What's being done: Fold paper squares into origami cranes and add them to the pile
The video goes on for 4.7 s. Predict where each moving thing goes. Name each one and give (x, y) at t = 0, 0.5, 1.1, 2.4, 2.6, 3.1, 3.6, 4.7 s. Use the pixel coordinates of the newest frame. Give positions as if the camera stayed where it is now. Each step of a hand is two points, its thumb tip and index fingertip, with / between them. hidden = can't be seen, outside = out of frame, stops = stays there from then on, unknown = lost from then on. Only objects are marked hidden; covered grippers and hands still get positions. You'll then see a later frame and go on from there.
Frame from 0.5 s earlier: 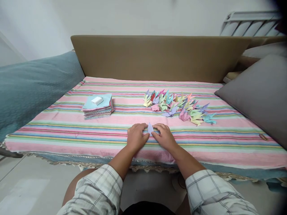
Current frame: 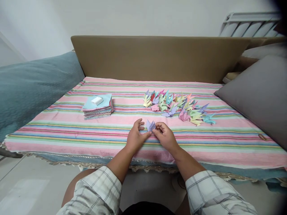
left hand: (151, 133)/(143, 120) (154, 132)/(149, 126) (152, 131)/(148, 131) (152, 132)/(151, 131) stops

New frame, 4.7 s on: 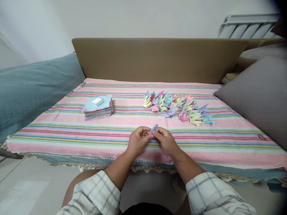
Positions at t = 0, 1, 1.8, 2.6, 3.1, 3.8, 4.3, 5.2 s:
lavender origami crane: (154, 130) (152, 139) (152, 140) (151, 138) stops
left hand: (155, 136)/(150, 131) (152, 135)/(149, 138) (152, 135)/(148, 140) (151, 136)/(147, 139) (151, 135)/(149, 131) (152, 136)/(146, 134) (151, 135)/(148, 134) (149, 129)/(148, 135)
right hand: (153, 132)/(151, 132) (151, 139)/(151, 142) (151, 141)/(153, 144) (150, 140)/(150, 142) stops

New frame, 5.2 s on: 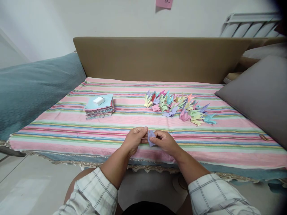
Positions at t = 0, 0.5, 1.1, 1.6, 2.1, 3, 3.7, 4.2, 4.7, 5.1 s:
left hand: (150, 128)/(149, 134) (153, 133)/(150, 135) (155, 138)/(152, 135) (153, 135)/(151, 136) (156, 139)/(151, 137) (155, 140)/(150, 142) (155, 141)/(151, 142) (154, 138)/(150, 139) stops
right hand: (150, 138)/(153, 141) (150, 139)/(153, 136) (156, 131)/(155, 132) (155, 133)/(154, 132) (153, 135)/(153, 131) (154, 137)/(155, 134) (156, 139)/(157, 138) (156, 138)/(154, 135) (156, 137)/(155, 136) (156, 136)/(156, 134)

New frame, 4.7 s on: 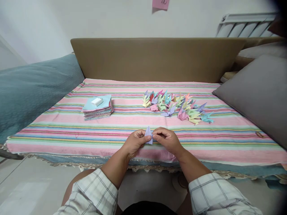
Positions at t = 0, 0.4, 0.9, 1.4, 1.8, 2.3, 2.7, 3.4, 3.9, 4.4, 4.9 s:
lavender origami crane: (149, 136) (150, 135) (150, 135) (149, 134) (149, 134) (149, 135) (149, 134) (146, 131) (149, 130) (150, 131) (148, 133)
left hand: (152, 137)/(149, 137) (153, 138)/(148, 137) (153, 138)/(149, 138) (153, 137)/(149, 136) (153, 137)/(148, 136) (153, 137)/(149, 135) (154, 137)/(146, 132) (150, 133)/(144, 129) (150, 134)/(143, 128) (149, 133)/(145, 131) (147, 132)/(146, 135)

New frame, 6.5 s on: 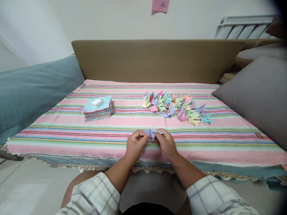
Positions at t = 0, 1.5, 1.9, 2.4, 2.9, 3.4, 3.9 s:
left hand: (149, 135)/(147, 138) (151, 135)/(150, 140) (148, 133)/(147, 142) (147, 130)/(149, 138) (147, 130)/(149, 137) (146, 129)/(147, 135) (143, 129)/(143, 133)
right hand: (154, 132)/(154, 134) (154, 132)/(153, 137) (152, 133)/(152, 140) (154, 131)/(154, 139) (156, 130)/(155, 137) (158, 129)/(157, 134) (159, 128)/(159, 132)

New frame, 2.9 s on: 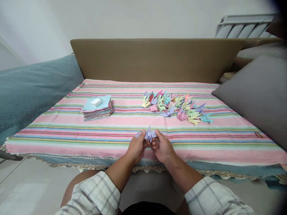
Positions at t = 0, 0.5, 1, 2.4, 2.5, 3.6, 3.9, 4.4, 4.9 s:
lavender origami crane: (149, 135) (149, 134) (149, 133) (149, 130) (149, 130) (151, 131) (151, 132) (151, 130) (170, 113)
left hand: (146, 130)/(148, 137) (145, 129)/(146, 135) (142, 129)/(142, 133) (143, 128)/(142, 133) (143, 128)/(142, 133) (150, 136)/(145, 141) (150, 136)/(145, 142) (147, 131)/(146, 139) (147, 132)/(145, 140)
right hand: (155, 130)/(155, 136) (157, 128)/(157, 133) (158, 127)/(158, 131) (160, 126)/(159, 127) (156, 129)/(156, 129) (155, 131)/(155, 132) (156, 130)/(155, 131) (156, 130)/(154, 131) (173, 116)/(171, 118)

